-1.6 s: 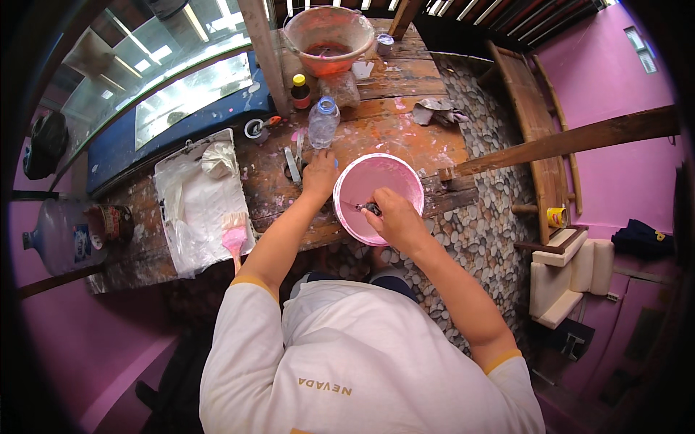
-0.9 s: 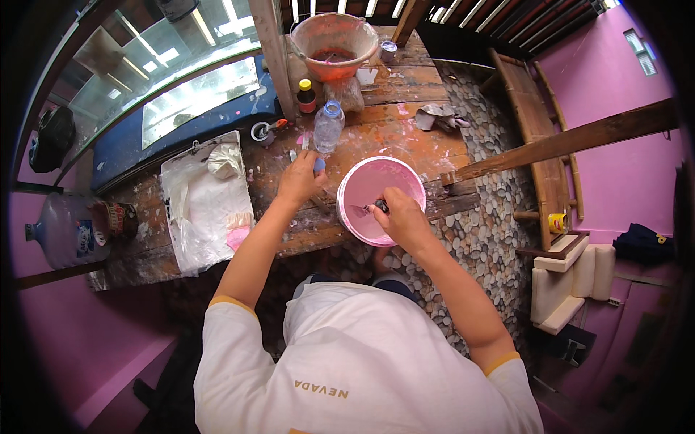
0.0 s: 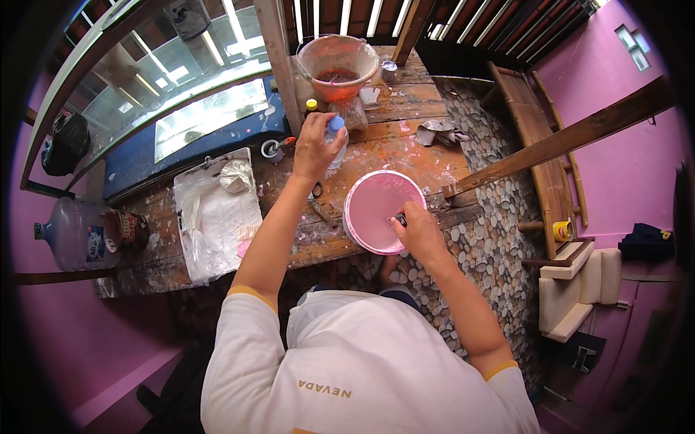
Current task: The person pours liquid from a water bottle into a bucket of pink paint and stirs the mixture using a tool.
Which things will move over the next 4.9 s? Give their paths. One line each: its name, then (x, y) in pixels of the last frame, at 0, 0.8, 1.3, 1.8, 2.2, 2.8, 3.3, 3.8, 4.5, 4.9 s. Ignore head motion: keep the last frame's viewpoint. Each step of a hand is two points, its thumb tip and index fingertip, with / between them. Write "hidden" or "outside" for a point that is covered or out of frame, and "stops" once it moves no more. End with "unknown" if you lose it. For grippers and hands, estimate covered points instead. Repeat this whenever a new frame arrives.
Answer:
putty knife with dark handle: (399, 219) (383, 217) (380, 214) (379, 213) (383, 218) (372, 213) (383, 202) (388, 199) (396, 196) (380, 208)
left hand: (345, 131)/(335, 117) (344, 130)/(332, 118) (351, 129)/(334, 120) (353, 130)/(342, 116) (343, 125)/(332, 113) (341, 129)/(326, 116) (319, 200)/(322, 200) (336, 226)/(340, 226) (341, 225)/(346, 224) (342, 208)/(347, 209)
right hand: (396, 222)/(404, 214) (384, 220)/(392, 212) (381, 218)/(390, 211) (379, 215)/(389, 208) (381, 218)/(391, 211) (369, 218)/(377, 209) (385, 207)/(392, 200) (388, 204)/(396, 195) (396, 199)/(404, 191) (384, 214)/(391, 204)

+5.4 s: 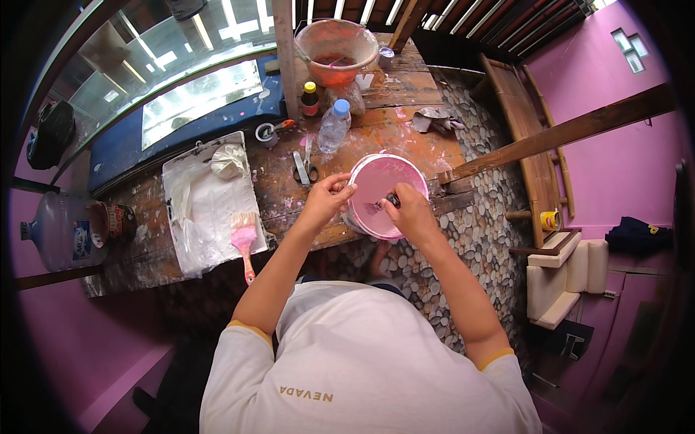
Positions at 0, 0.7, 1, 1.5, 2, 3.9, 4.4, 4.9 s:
white bucket of pink paint: (387, 195) (394, 207) (393, 212) (394, 212) (387, 213) stops
putty knife with dark handle: (386, 202) (390, 222) (406, 200) (386, 232) (398, 199) (380, 233) (395, 198) (383, 228)
left hand: (356, 186)/(352, 179) (366, 199)/(363, 182) (365, 207)/(361, 192) (363, 208)/(358, 192) (356, 209)/(352, 193) (354, 210)/(350, 193) (358, 209)/(353, 192) (360, 211)/(356, 193)
right hand: (386, 203)/(394, 196) (391, 225)/(396, 215) (406, 206)/(413, 199) (385, 235)/(392, 227) (397, 207)/(404, 199) (385, 238)/(388, 227) (400, 209)/(406, 205) (385, 229)/(393, 221)

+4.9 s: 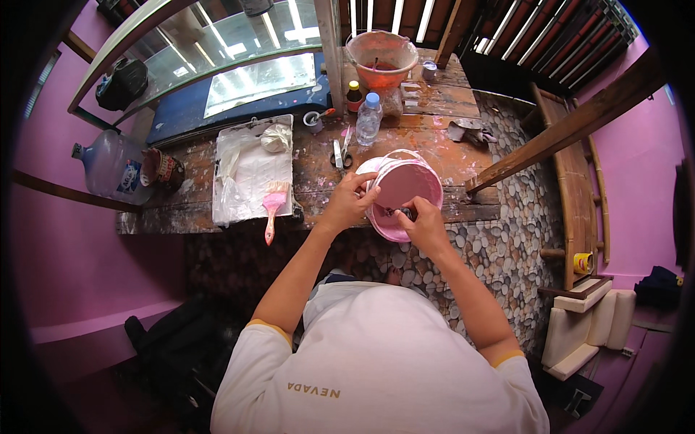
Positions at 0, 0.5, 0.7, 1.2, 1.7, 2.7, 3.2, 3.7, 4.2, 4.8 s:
white bucket of pink paint: (402, 197) (403, 197) (402, 195) (403, 177) (396, 170) stops
putty knife with dark handle: (399, 213) (403, 209) (398, 198) (421, 185) (415, 179) (421, 173) (424, 171) (422, 169) (428, 166) (355, 174)
pink paintbrush: (274, 203) (274, 203) (274, 203) (274, 203) (274, 203) (288, 185) (338, 167) (313, 182) (295, 192) (265, 198)
left hand: (379, 191)/(379, 176) (378, 188)/(378, 173) (377, 181)/(378, 167) (384, 152)/(386, 147) (372, 143)/(368, 138) (277, 211)/(283, 219) (314, 193)/(324, 205) (292, 212)/(302, 221) (280, 220)/(290, 229) (251, 228)/(263, 234)
right hand: (400, 214)/(409, 208) (401, 211)/(409, 204) (400, 198)/(408, 196) (427, 186)/(435, 184) (417, 180)/(426, 176) (426, 171)/(435, 169) (432, 169)/(441, 167) (440, 164)/(447, 169) (463, 177)/(459, 176) (380, 201)/(372, 191)

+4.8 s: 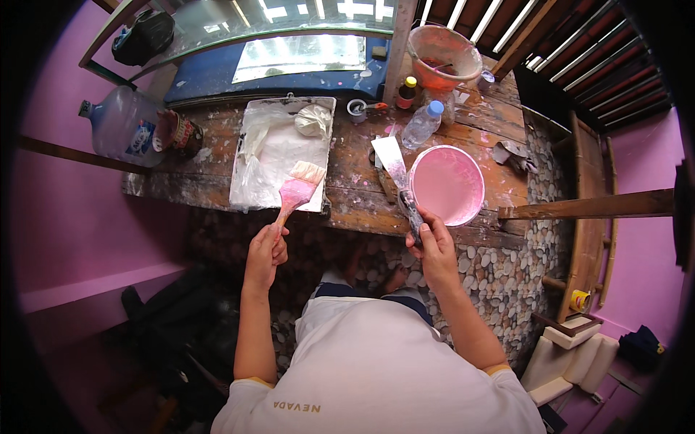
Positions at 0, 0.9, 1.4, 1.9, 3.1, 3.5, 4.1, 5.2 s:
putty knife with dark handle: (402, 187) (358, 171) (354, 153) (386, 179) (457, 187) (455, 185) (440, 190) (466, 194)
pink paintbrush: (295, 193) (281, 195) (284, 195) (294, 188) (298, 199) (287, 199) (295, 195) (439, 175)
left hand: (274, 224)/(287, 232) (257, 228)/(270, 236) (258, 227)/(270, 236) (268, 220)/(280, 230) (284, 226)/(295, 233) (277, 226)/(290, 231) (280, 225)/(292, 232) (434, 182)/(414, 181)
right hand: (423, 223)/(415, 208) (368, 186)/(367, 179) (363, 172)/(362, 165) (402, 214)/(398, 200) (452, 191)/(457, 184) (451, 190)/(455, 185) (443, 190)/(446, 185) (470, 193)/(479, 192)

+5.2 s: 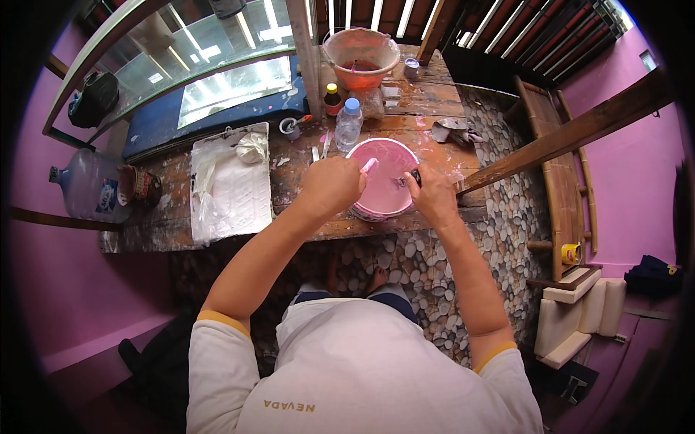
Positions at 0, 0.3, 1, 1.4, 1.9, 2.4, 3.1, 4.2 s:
clear plastic water bottle: (349, 127) (349, 127) (349, 127) (349, 127) (348, 123) (346, 127) (328, 99) (345, 195)
blue bottle cap: (352, 104) (352, 104) (352, 104) (352, 104) (351, 102) (351, 109) (346, 59) (446, 139)
putty knife with dark handle: (408, 179) (406, 180) (398, 156) (398, 152) hidden hidden (397, 154) (397, 154)
pink paintbrush: (368, 166) (371, 157) (355, 159) (353, 160) (363, 164) stops
left hand: (366, 175)/(349, 178) (368, 163)/(359, 159) (362, 163)/(353, 159) (362, 163)/(354, 158) (368, 166)/(359, 160) (364, 166)/(355, 150) (347, 122)/(311, 90) (328, 221)/(325, 189)
right hand: (408, 176)/(418, 174) (403, 180)/(414, 178) (397, 161)/(406, 150) (399, 155)/(411, 137) (346, 121)/(362, 99) (345, 119)/(357, 105) (330, 69)/(360, 61) (448, 145)/(442, 131)

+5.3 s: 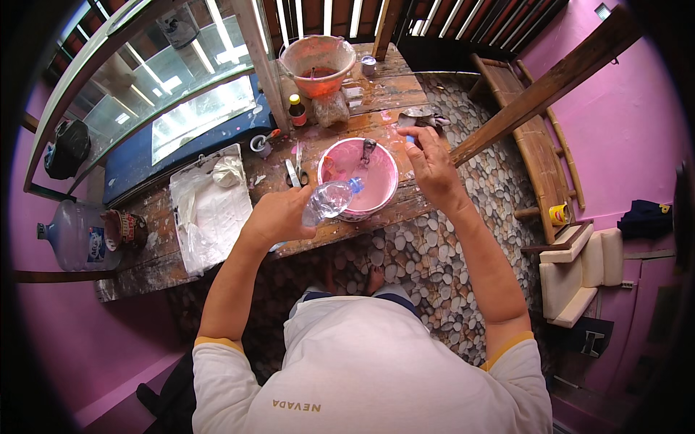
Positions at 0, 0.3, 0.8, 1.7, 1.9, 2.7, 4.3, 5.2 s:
clear plastic water bottle: (326, 203) (327, 202) (334, 195) (288, 151) (302, 137) (317, 146) (315, 136) (315, 136)
blue bottle cap: (409, 140) (405, 144) (366, 172) (298, 122) (308, 115) (319, 130) (314, 119) (314, 119)
white bucket of pink paint: (358, 178) (358, 178) (358, 178) (358, 178) (358, 178) (358, 178) (358, 178) (374, 190)
putty knife with dark handle: (367, 152) (367, 152) (367, 152) (367, 152) (367, 152) (362, 167) (373, 177) (388, 200)
pink paintbrush: (335, 169) (335, 169) (335, 169) (335, 169) (335, 169) (335, 169) (327, 163) (347, 184)
left hand: (313, 229)/(305, 200) (315, 229)/(306, 199) (325, 227)/(316, 195) (309, 173)/(288, 146) (320, 152)/(298, 126) (329, 156)/(310, 133) (333, 169)/(325, 162) (351, 190)/(347, 179)
right hand: (409, 143)/(405, 133) (403, 150)/(400, 138) (379, 181)/(372, 162) (360, 117)/(370, 110) (379, 142)/(385, 126) (362, 173)/(364, 163) (371, 183)/(378, 179) (387, 206)/(392, 198)

